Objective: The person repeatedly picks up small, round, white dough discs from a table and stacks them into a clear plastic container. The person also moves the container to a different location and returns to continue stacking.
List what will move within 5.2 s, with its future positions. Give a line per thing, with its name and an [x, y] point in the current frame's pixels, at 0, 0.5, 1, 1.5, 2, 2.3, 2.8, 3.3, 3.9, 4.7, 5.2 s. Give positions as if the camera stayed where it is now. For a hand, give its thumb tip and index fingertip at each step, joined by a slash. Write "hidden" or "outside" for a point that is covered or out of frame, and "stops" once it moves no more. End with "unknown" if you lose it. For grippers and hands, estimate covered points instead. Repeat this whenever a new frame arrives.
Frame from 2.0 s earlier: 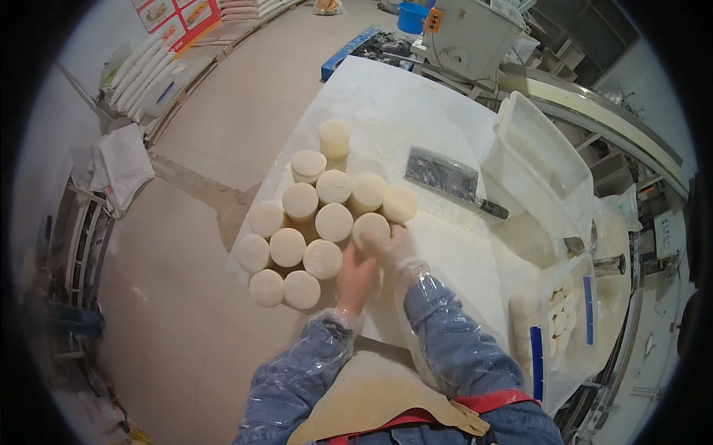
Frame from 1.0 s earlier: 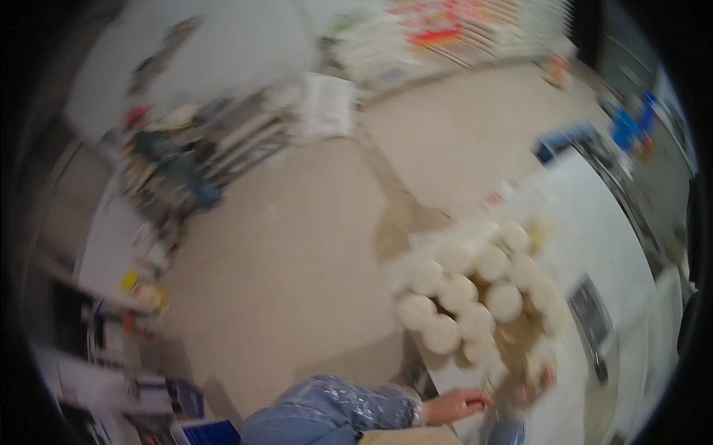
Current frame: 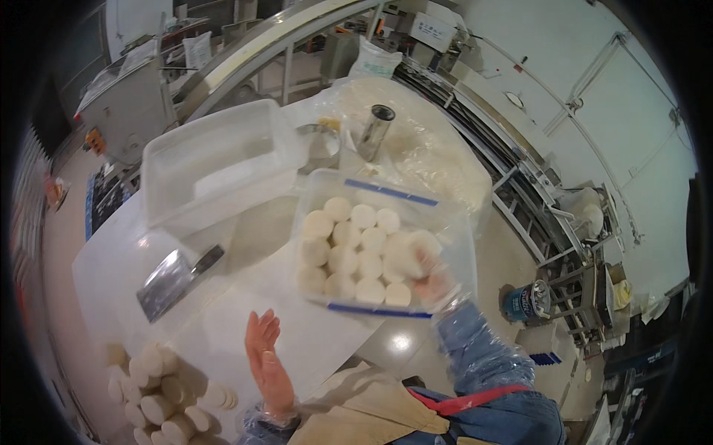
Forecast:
stack of round white dough discs: [410, 254] [419, 216] hidden hidden hidden hidden hidden hidden [418, 222] stops
stack of round white dough discs: [160, 359] [160, 359] [160, 359] [198, 342] [227, 328] [251, 302] [171, 308] [152, 322] [243, 339] [428, 297] hidden
left hand: [268, 351]/[251, 312] [289, 318]/[279, 297] [197, 379]/[187, 374] [225, 398]/[208, 381] [225, 387]/[218, 374] [191, 289]/[183, 273] [197, 348]/[184, 340] [245, 394]/[238, 386] [223, 348]/[221, 315] [302, 365]/[284, 345] outside
right hand: [419, 250]/[411, 238] [420, 226]/[414, 231] [171, 339]/[181, 339] [202, 348]/[199, 318] [238, 337]/[229, 310] [252, 306]/[255, 281] [182, 320]/[169, 303] [171, 323]/[155, 308] [255, 360]/[246, 300] [436, 299]/[420, 283] [203, 444]/[213, 437]

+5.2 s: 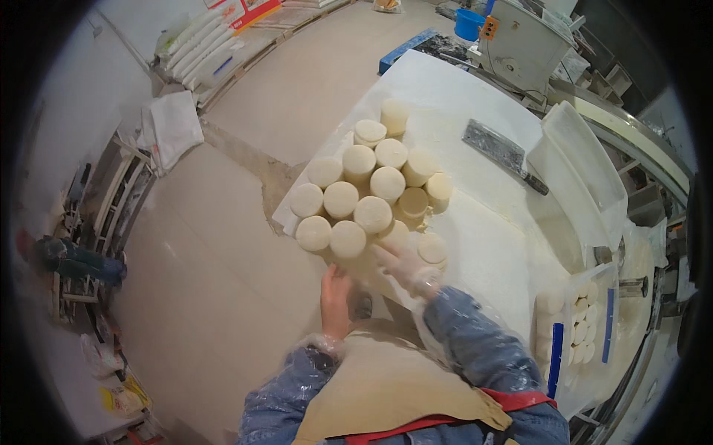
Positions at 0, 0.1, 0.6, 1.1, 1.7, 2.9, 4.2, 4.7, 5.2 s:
stack of round white dough discs: [348, 239] [350, 239] [404, 287] [370, 265] [554, 350] hidden hidden hidden [562, 375]
stack of round white dough discs: [373, 215] [373, 215] [373, 215] [373, 215] [373, 215] [377, 218] [481, 246] [482, 269] [597, 380]
left hand: [344, 279]/[339, 264] [344, 272]/[339, 253] [364, 319]/[368, 300] [356, 314]/[362, 303] [518, 346]/[526, 304] [371, 249]/[361, 236] [383, 296]/[390, 290] [427, 290]/[431, 276] [552, 311]/[550, 291]
right hand: [374, 247]/[373, 254] [351, 247]/[361, 246] [392, 293]/[399, 268] [382, 293]/[380, 266] [542, 371]/[555, 334] [387, 221]/[391, 223] [463, 250]/[482, 228] [465, 286]/[491, 265] [598, 381]/[593, 373]

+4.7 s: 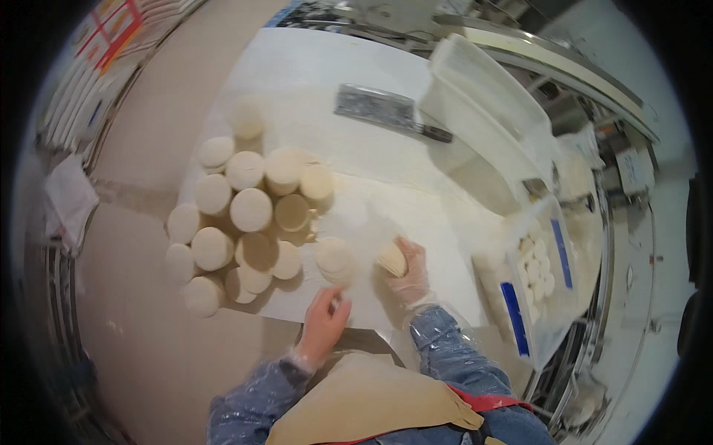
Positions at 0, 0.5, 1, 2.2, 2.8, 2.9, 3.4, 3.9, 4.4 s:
stack of round white dough discs: [393, 258] [563, 316] [519, 308] hidden hidden hidden hidden hidden hidden
stack of round white dough discs: [334, 259] [334, 259] [334, 259] [329, 271] [282, 257] [284, 257] [292, 208] [291, 212] [334, 226]
left hand: [339, 301]/[339, 283] [490, 285]/[483, 259] [499, 279]/[496, 260] [321, 302]/[311, 283] [285, 298]/[277, 283] [286, 293]/[278, 277] [293, 273]/[287, 257] [294, 244]/[291, 237] [305, 301]/[300, 285]
right hand: [383, 276]/[405, 244] [568, 314]/[560, 305] [521, 313]/[516, 312] [336, 272]/[348, 255] [287, 252]/[296, 242] [287, 258]/[297, 251] [304, 212]/[304, 212] [297, 203]/[288, 210] [327, 235]/[345, 197]

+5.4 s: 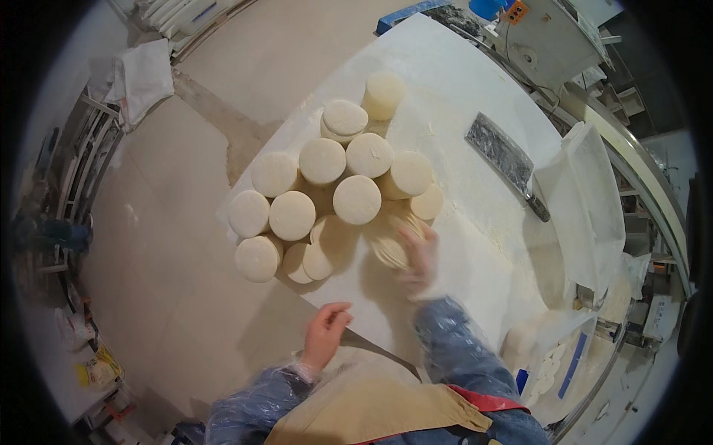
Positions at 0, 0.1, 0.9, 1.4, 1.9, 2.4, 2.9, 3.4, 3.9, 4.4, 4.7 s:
stack of round white dough discs: [396, 240] [383, 227] [415, 311] [539, 416] [520, 387] hidden hidden hidden hidden hidden hidden
stack of round white dough discs: [313, 260] [313, 260] [313, 260] [313, 260] [313, 260] [313, 260] [313, 260] [331, 246] [322, 262] [383, 302] [390, 297]
left hand: [343, 316]/[348, 308] [350, 320]/[355, 312] [406, 291]/[412, 275] [532, 358]/[536, 335] [528, 357]/[532, 344] [476, 346]/[480, 334] [335, 301]/[338, 285] [313, 284]/[314, 275] [314, 296]/[301, 270] [328, 328]/[331, 311] [308, 323]/[310, 311]
right hand: [396, 265]/[405, 235] [395, 260]/[406, 233] [412, 328]/[433, 290] [548, 424]/[548, 414] [523, 391]/[519, 389] [536, 392]/[535, 391] [368, 247]/[365, 250] [344, 228]/[357, 228] [323, 264]/[332, 230] [360, 302]/[363, 277] [363, 293]/[364, 266]

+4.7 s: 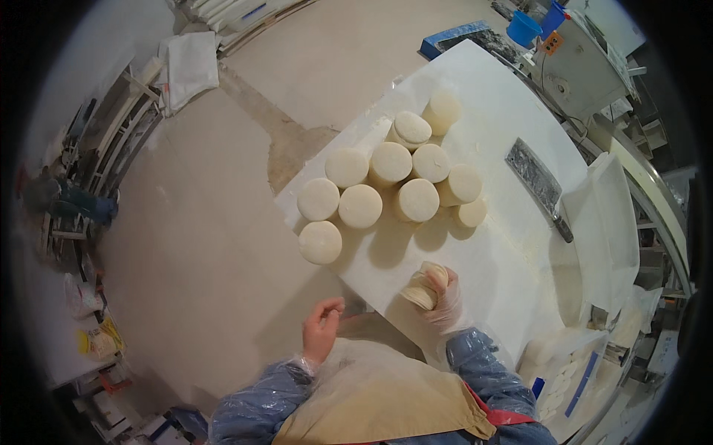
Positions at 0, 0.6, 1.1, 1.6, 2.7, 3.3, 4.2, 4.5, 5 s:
stack of round white dough discs: [565, 408] [565, 408] [565, 408] [565, 408] [566, 408] outside [118, 392] [101, 387] [91, 394]
stack of round white dough discs: [523, 432] [523, 432] [523, 432] [523, 432] [527, 433] [421, 440] [137, 395] [113, 392] [96, 391]
stack of round white dough discs: [537, 423] [537, 423] [537, 423] [537, 423] [540, 423] outside [130, 394] [109, 390] [95, 392]
stack of round white dough discs: [551, 422] [551, 422] [551, 422] [551, 422] [550, 420] outside [122, 387] [102, 385] [91, 390]
stack of round white dough discs: hidden hidden hidden [553, 418] [556, 420] outside [112, 376] [95, 378] [87, 387]
stack of round white dough discs: [426, 286] [370, 252] [468, 336] [536, 442] [532, 441] outside [124, 382] [105, 381] [91, 383]
clear blue-latched container of dough discs: [557, 380] [557, 380] [557, 380] [557, 380] [547, 390] [440, 443] [142, 401] [122, 394] [107, 398]
left hand: [339, 309]/[343, 298] [339, 308]/[345, 301] [456, 323]/[462, 300] [535, 371]/[540, 350] [572, 319]/[570, 313] [528, 384]/[527, 382] outside/[173, 442] [138, 428]/[139, 426] [121, 426]/[122, 426]
right hand: [397, 284]/[403, 258] [387, 278]/[388, 249] [441, 349]/[470, 313] [527, 441]/[529, 427] [523, 444]/[525, 442] outside [118, 360]/[117, 356] [100, 356]/[99, 351] [87, 365]/[86, 362]

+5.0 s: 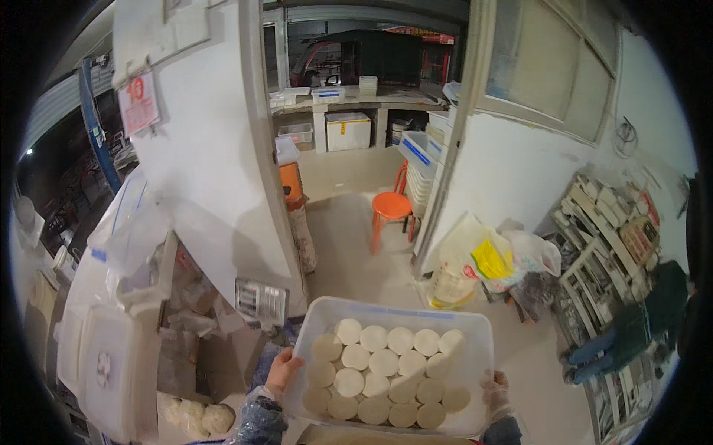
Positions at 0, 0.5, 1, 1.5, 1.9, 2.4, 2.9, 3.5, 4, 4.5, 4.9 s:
stack of round white dough discs: [427, 342] [386, 203] [359, 157] [352, 124] [369, 106] [377, 99] hidden hidden hidden hidden hidden
stack of round white dough discs: [431, 415] [406, 248] [368, 183] [361, 138] [365, 116] [378, 106] hidden hidden hidden hidden hidden
stack of round white dough discs: [430, 390] [400, 238] [366, 178] [359, 137] [368, 117] [379, 107] hidden hidden hidden hidden hidden
stack of round white dough discs: [439, 366] [399, 218] [368, 166] [359, 129] [371, 110] [380, 102] hidden hidden hidden hidden hidden
stack of round white dough discs: [451, 342] [403, 199] [372, 155] [361, 122] [374, 104] [382, 96] hidden hidden hidden hidden hidden
stack of round white dough discs: [456, 398] [419, 233] [379, 174] [368, 132] [373, 114] [384, 105] hidden hidden hidden hidden hidden
clear blue-latched container of dough discs: [390, 370] [367, 229] [343, 171] [343, 135] [358, 117] [369, 108] [367, 105] hidden hidden hidden hidden
clear plastic lid with blue seal: hidden [467, 105] [467, 105] [467, 105] [467, 105] [467, 105] [467, 105] [467, 105] [467, 105] [520, 123] [506, 74]
left hand: [304, 361]/[303, 358] [303, 231]/[303, 233] [293, 176]/[294, 179] [308, 135]/[308, 135] [334, 109]/[334, 111] [347, 104]/[347, 106] [354, 101]/[352, 103] [403, 104]/[405, 105] [455, 114]/[458, 113] [510, 105]/[510, 108] [506, 80]/[509, 82]
right hand: [482, 376]/[486, 370] [432, 224]/[432, 221] [387, 165]/[389, 165] [375, 130]/[376, 130] [384, 118]/[387, 120] [393, 105]/[395, 107] [382, 98]/[384, 100] [416, 115]/[418, 118] [450, 115]/[453, 120] [485, 125]/[488, 123] [463, 92]/[464, 87]

